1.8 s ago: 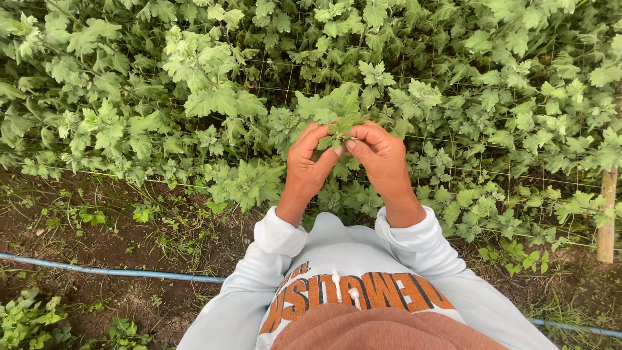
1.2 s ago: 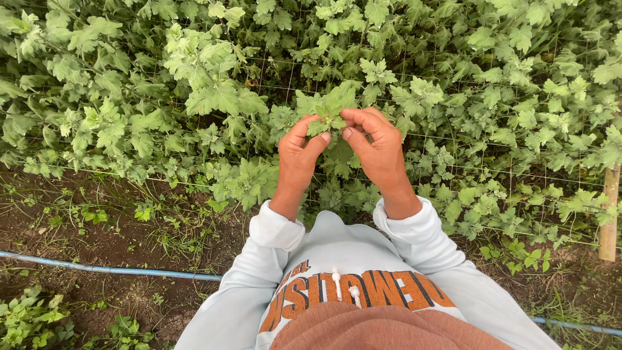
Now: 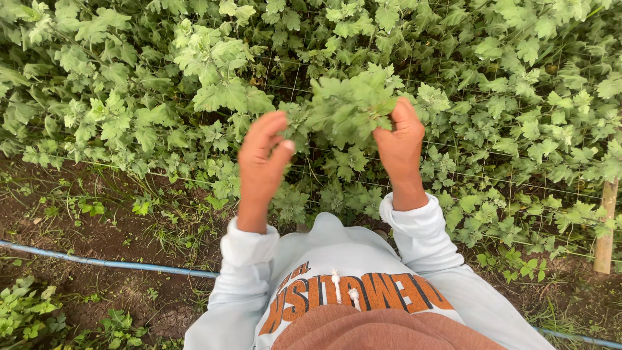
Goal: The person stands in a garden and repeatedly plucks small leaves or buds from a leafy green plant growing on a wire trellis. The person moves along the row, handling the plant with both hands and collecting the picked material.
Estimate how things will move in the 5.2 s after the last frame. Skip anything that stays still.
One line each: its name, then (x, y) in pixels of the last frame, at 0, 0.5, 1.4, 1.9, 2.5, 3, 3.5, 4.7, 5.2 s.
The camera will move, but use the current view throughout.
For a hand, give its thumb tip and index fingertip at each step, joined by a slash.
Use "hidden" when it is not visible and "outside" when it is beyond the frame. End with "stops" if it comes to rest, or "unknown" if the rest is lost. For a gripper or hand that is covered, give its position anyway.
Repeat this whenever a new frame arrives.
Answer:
tall leafy plant stem: (362, 105) (369, 103) (372, 96) (319, 51) stops
tall leafy stem with buds: (207, 52) (207, 52) (270, 104) (282, 137) (279, 160) (216, 135) (200, 122) (225, 98) (199, 103)
left hand: (288, 144)/(289, 119) (215, 93)/(178, 75) (265, 112)/(267, 109) (275, 158)/(278, 157) (288, 189)/(274, 173) (215, 152)/(223, 152) (207, 140)/(214, 140) (245, 160)/(247, 165) (234, 158)/(239, 160)
right hand: (378, 115)/(373, 114) (381, 111)/(381, 102) (373, 104)/(377, 96) (303, 149)/(299, 138) (295, 171)/(291, 163) (240, 152)/(234, 143) (228, 133)/(227, 128) (265, 99)/(267, 96) (248, 114)/(250, 109)

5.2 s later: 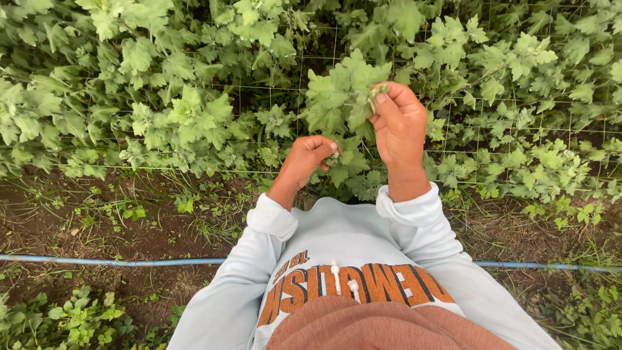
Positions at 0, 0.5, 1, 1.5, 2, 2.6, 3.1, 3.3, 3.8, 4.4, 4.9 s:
tall leafy stem with buds: (358, 89) (327, 147) (286, 165) (140, 108) (132, 77) (115, 7) stops
short leafy shoot: (191, 113) (191, 113) (191, 113) (191, 113) (201, 104) (207, 116) (189, 109) (181, 103) (180, 99) (172, 99) (164, 102)
left hand: (335, 144)/(339, 146) (326, 159)/(328, 143) (270, 162)/(275, 157) (163, 125)/(155, 107) (194, 114)/(193, 113) (203, 126)/(206, 124) (182, 117)/(186, 117) (178, 112)/(178, 112) (175, 109)/(177, 109) (172, 109)/(177, 103) (165, 113)/(171, 112)
right hand: (379, 95)/(378, 88) (339, 149)/(335, 145) (318, 153)/(312, 148) (237, 112)/(238, 106) (233, 101)/(235, 93) (218, 126)/(216, 111) (205, 116)/(202, 108) (196, 112)/(195, 104) (190, 113)/(191, 110) (181, 113)/(179, 112) (173, 118)/(172, 119)

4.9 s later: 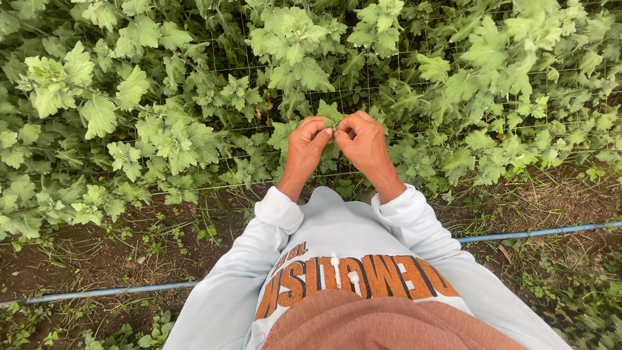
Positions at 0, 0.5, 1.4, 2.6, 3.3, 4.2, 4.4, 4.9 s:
left hand: (329, 129)/(334, 127) (329, 133)/(333, 132) (329, 134)/(333, 136) (329, 134)/(331, 139) (331, 135)/(331, 141) (328, 136)/(330, 135) (332, 137)/(331, 130) (332, 129)/(333, 125)
right hand: (340, 132)/(341, 133) (342, 133)/(342, 136) (346, 135)/(342, 139) (342, 137)/(342, 138) (341, 137)/(341, 141) (347, 132)/(344, 135) (353, 134)/(349, 123) (345, 127)/(341, 122)

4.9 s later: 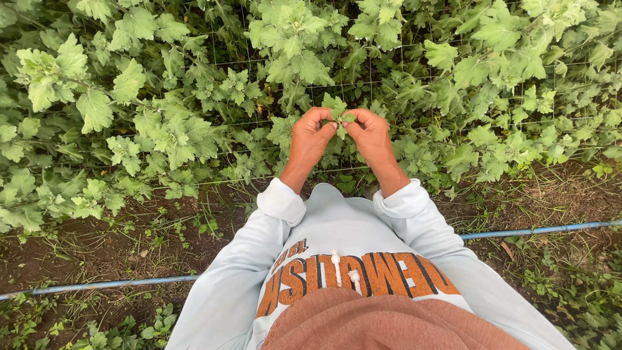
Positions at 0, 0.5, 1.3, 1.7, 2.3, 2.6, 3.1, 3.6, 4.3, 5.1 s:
left hand: (332, 124)/(333, 120) (336, 122)/(336, 118) (330, 124)/(331, 120) (324, 128)/(324, 122) (326, 132)/(326, 132) (326, 133)/(324, 133) (328, 130)/(326, 134) (330, 131)/(328, 132) stops
right hand: (345, 122)/(341, 117) (346, 121)/(346, 127) (343, 121)/(341, 129) (338, 122)/(336, 128) (338, 129)/(333, 129) (339, 128)/(333, 128) (340, 127)/(336, 128) stops

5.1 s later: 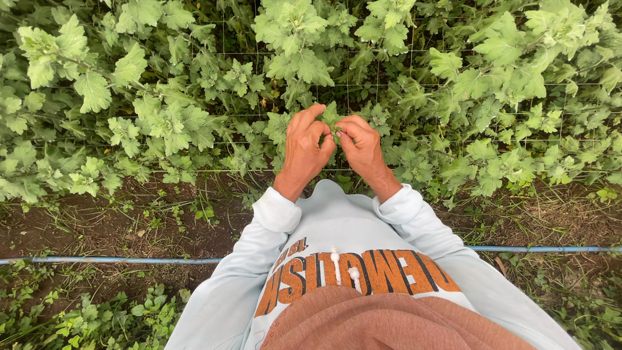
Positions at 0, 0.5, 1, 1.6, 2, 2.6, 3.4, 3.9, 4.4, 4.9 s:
short leafy shoot: (331, 121) (332, 120) (333, 120) (335, 122) (335, 122) (333, 122) (333, 111) (349, 114) (364, 117) (364, 117)
leafy stem with lobed leaves: (291, 22) (291, 22) (291, 22) (291, 22) (291, 22) (291, 22) (316, 41) (280, 86) (267, 96) (278, 101)
left hand: (328, 135)/(326, 136) (326, 132)/(326, 134) (326, 135)/(329, 138) (331, 133)/(329, 132) (331, 132)/(329, 133) (326, 135)/(329, 135) (304, 50)/(311, 42) (275, 101)/(277, 94) (257, 120)/(254, 106) (263, 114)/(267, 112)
right hand: (341, 129)/(333, 129) (340, 128)/(332, 128) (339, 130)/(333, 130) (341, 131)/(336, 134) (341, 131)/(338, 134) (341, 131)/(334, 132) (343, 113)/(345, 118) (278, 101)/(278, 89) (276, 111)/(274, 108) (282, 114)/(278, 117)

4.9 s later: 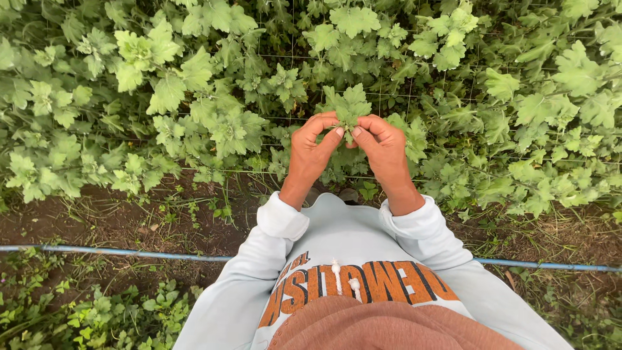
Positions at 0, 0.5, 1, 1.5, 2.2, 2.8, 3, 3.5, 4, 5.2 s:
leafy stem with lobed leaves: (348, 115) (370, 122) (376, 122) (357, 113) (349, 107) (353, 107) stops
left hand: (338, 128)/(341, 126) (362, 138)/(366, 135) (374, 139)/(376, 133) (354, 132)/(353, 133) (337, 118)/(343, 121) (346, 121)/(352, 120) (349, 122)/(353, 120) (355, 128)/(360, 126) stops
right hand: (356, 129)/(350, 131) (382, 138)/(376, 141) (390, 137)/(384, 140) (365, 132)/(358, 134) (366, 126)/(354, 125) (366, 126)/(359, 123) (368, 125)/(361, 124) (373, 129)/(366, 128) stops

